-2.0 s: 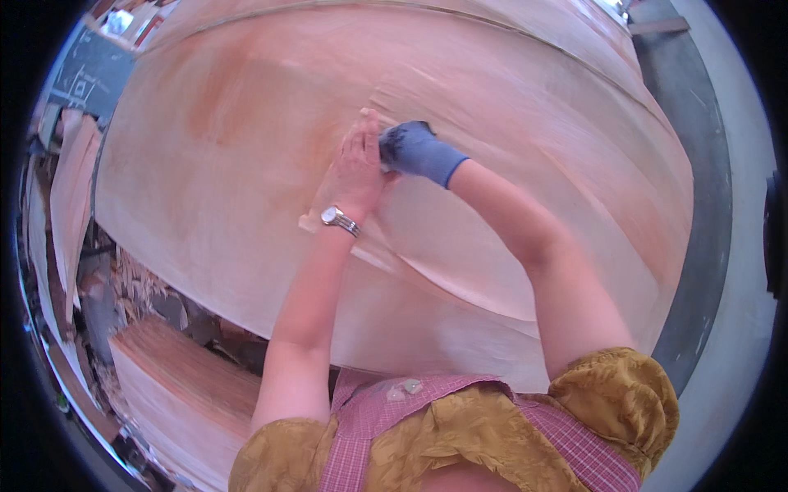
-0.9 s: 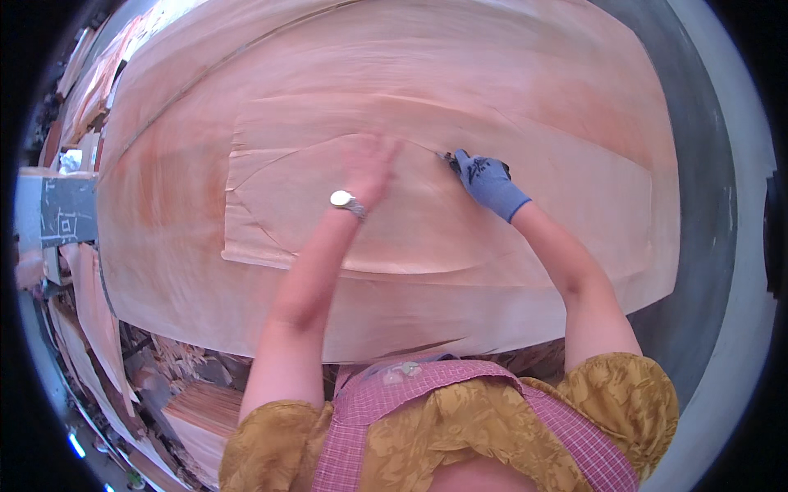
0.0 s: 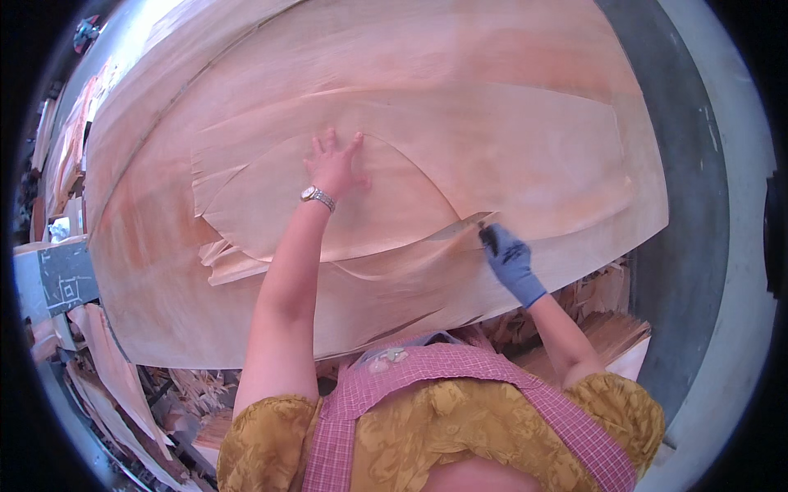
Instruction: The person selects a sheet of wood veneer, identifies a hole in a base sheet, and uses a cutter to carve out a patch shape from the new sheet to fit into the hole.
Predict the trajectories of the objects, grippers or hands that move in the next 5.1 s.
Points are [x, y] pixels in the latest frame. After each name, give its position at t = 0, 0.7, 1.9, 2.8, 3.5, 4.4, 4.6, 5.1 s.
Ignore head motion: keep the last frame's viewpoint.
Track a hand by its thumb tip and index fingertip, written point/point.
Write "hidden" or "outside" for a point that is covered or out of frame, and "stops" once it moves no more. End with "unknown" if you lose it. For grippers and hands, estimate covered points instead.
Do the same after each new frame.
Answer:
small dark cutter knife: [485, 232] [556, 225] [401, 399] [482, 372] [229, 337] [54, 344] [64, 354] [91, 353]
small veneer sheet for patching: [474, 166] [460, 171] [343, 337] [435, 341] hidden [426, 319] stops
strip of white tape: hidden hidden hidden hidden hidden [52, 345] [58, 350] [107, 381]
left hand: [366, 187]/[359, 136] [362, 181]/[326, 142] [222, 253]/[218, 240] [224, 386]/[223, 377] [71, 345]/[74, 340] [85, 332]/[87, 318] [54, 350]/[52, 332] [77, 344]/[86, 337]
right hand: [489, 235]/[492, 222] [556, 230]/[560, 219] [407, 402]/[405, 394] [469, 369]/[476, 363] [224, 336]/[233, 338] [54, 347]/[55, 344] [65, 357]/[61, 354] [91, 363]/[83, 339]

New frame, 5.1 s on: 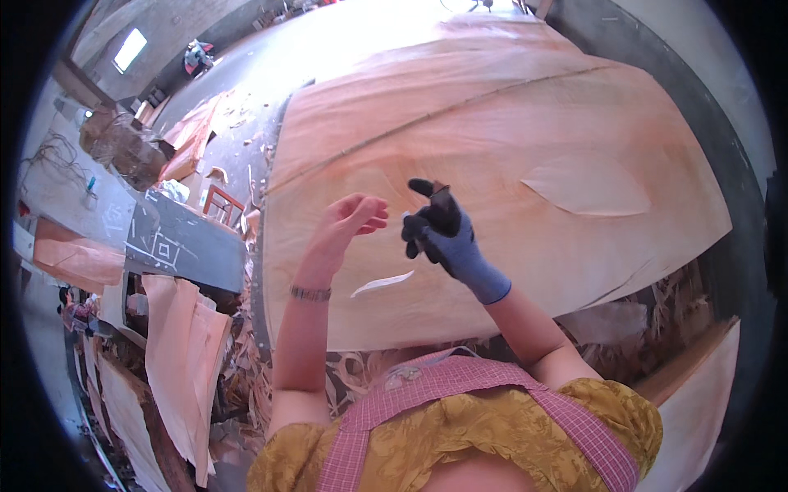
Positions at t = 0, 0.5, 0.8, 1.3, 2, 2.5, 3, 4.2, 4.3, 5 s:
small dark cutter knife: [441, 200] [545, 220] [565, 229] [556, 218] [666, 208] [684, 196] [661, 222] [597, 154] [599, 159] [638, 217]
strip of white tape: [400, 273] [523, 222] [539, 223] [538, 216] [649, 214] [670, 196] [654, 221] [589, 163] [597, 166] [624, 216]
left hand: [368, 197]/[382, 206] [515, 201]/[509, 206] [518, 178]/[513, 179] [519, 204]/[517, 189] [604, 227]/[606, 197] [643, 232]/[639, 201] [644, 231]/[651, 210] [582, 167]/[582, 154] [582, 169]/[582, 155] [618, 239]/[616, 211]
right hand: [410, 222]/[412, 188] [527, 227]/[525, 219] [553, 234]/[548, 236] [549, 224]/[546, 228] [658, 214]/[656, 221] [676, 200]/[671, 204] [658, 224]/[657, 228] [596, 160]/[596, 167] [600, 164]/[602, 168] [632, 223]/[630, 225]

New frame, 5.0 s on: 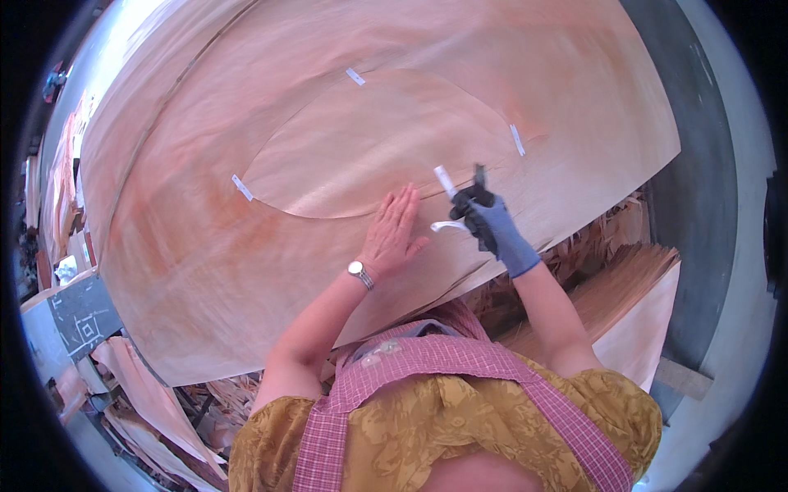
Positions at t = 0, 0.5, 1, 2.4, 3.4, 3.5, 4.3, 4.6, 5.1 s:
small dark cutter knife: [479, 182] [473, 183] [511, 344] [446, 337] [441, 285] [441, 285] [446, 289] [399, 190] [415, 224]
strip of white tape: [447, 183] [474, 229] [498, 327] [435, 336] [425, 298] [424, 297] [387, 234] [370, 205] [380, 218]
left hand: [425, 236]/[419, 190] [427, 229]/[442, 197] [428, 316]/[435, 280] [419, 323]/[414, 303] [407, 304]/[424, 296] [407, 305]/[424, 297] [381, 266]/[386, 238] [368, 246]/[359, 200] [376, 244]/[392, 220]
right hand: [463, 195]/[460, 198] [471, 205]/[478, 201] [488, 343]/[491, 335] [431, 341]/[432, 333] [425, 292]/[431, 288] [426, 292]/[433, 288] [426, 290]/[428, 281] [384, 203]/[396, 203] [399, 237]/[402, 236]

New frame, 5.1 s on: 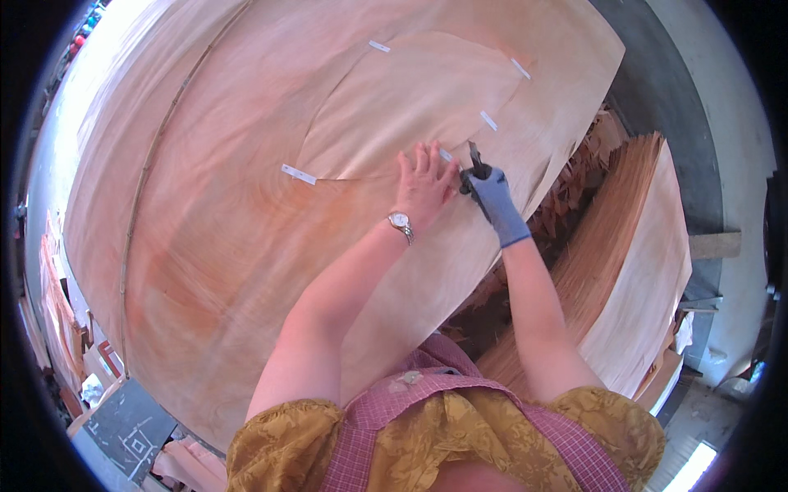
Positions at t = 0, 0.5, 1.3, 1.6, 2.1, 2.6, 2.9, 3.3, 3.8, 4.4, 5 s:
small dark cutter knife: [475, 160] [392, 75] [391, 137] [401, 344] [335, 433] [260, 451] [245, 464] [191, 419] [166, 381] [242, 438] [238, 459]
large base veneer sheet: [345, 172] [345, 172] [345, 172] [345, 172] [345, 172] [345, 172] [345, 172] [345, 172] [146, 339] [222, 408] [280, 452]
strip of white tape: [451, 159] [369, 92] [320, 91] [320, 91] hidden hidden hidden hidden hidden hidden hidden
long thin bamboo stick: [166, 123] [166, 123] [166, 123] [166, 123] [166, 123] [166, 123] [166, 123] [166, 123] [206, 184] [274, 375] hidden
left hand: [450, 190]/[458, 160] [340, 112]/[309, 88] [317, 126]/[291, 95] [228, 328]/[195, 318] [219, 406]/[201, 390] [142, 357]/[128, 350] [148, 330]/[139, 314] [114, 335]/[115, 336] [132, 337]/[124, 325] [248, 449]/[253, 446] [313, 478]/[319, 474]
right hand: [466, 176]/[466, 177] [379, 94]/[381, 94] [377, 153]/[388, 155] [381, 348]/[378, 340] [323, 436]/[322, 431] [251, 451]/[257, 443] [236, 461]/[245, 456] [184, 418]/[190, 413] [158, 372]/[161, 373] [236, 436]/[243, 434] [232, 456]/[244, 458]

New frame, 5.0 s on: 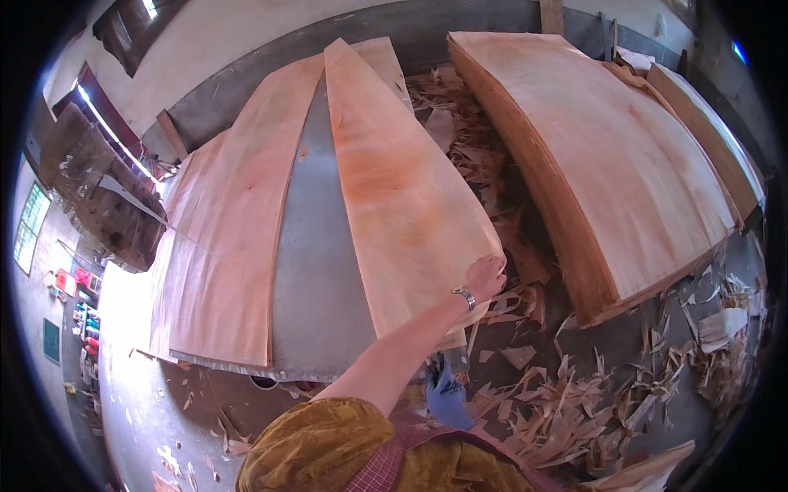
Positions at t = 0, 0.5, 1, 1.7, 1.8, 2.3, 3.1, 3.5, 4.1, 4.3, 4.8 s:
small dark cutter knife: [437, 367] [482, 305] [661, 254] [732, 224] [733, 228] [728, 213] [713, 247] [713, 244] stops
large base veneer sheet: [406, 197] [418, 182] [516, 163] [615, 157] [615, 155] [615, 154] [601, 155] [604, 157] [614, 188] [607, 195] [607, 210]
left hand: [503, 276]/[501, 267] [462, 231]/[459, 226] [507, 299]/[511, 325] [601, 246]/[607, 246] [606, 252]/[609, 254] [644, 255]/[645, 261] [634, 281]/[631, 286] [633, 271]/[630, 276] [628, 286]/[631, 290] [628, 286]/[629, 292] [617, 296]/[617, 297]
right hand: [429, 369]/[440, 352] [469, 308]/[466, 317] [656, 253]/[656, 269] [728, 222]/[725, 227] [731, 224]/[727, 228] [724, 213]/[721, 214] [711, 245]/[711, 241] stops

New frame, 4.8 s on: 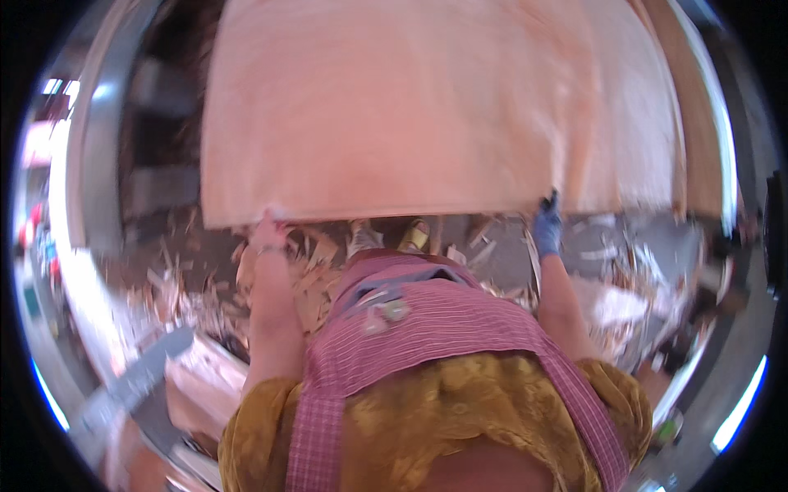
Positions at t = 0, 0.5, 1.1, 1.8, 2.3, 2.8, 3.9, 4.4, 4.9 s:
small dark cutter knife: [553, 199] [554, 208] [575, 285] [496, 238] hidden hidden [200, 210] [118, 215] [110, 231]
large base veneer sheet: [394, 74] [437, 82] [434, 36] [440, 23] stops
long thin bamboo stick: hidden hidden [602, 171] [501, 55] [502, 78] [530, 73] [118, 131] [84, 164] [83, 201]
left hand: [275, 199]/[282, 199] [270, 195]/[278, 200] [345, 189]/[329, 167] [492, 134]/[478, 134] [493, 187]/[479, 185] [519, 209]/[511, 208] [186, 275]/[191, 271] [111, 259]/[116, 257] [95, 225]/[95, 226]
right hand: [553, 207]/[565, 196] [546, 206]/[561, 198] [571, 277]/[573, 283] [488, 232]/[484, 237] [464, 282]/[461, 288] [477, 307]/[482, 313] [192, 202]/[202, 211] [112, 209]/[116, 212] [107, 235]/[111, 234]

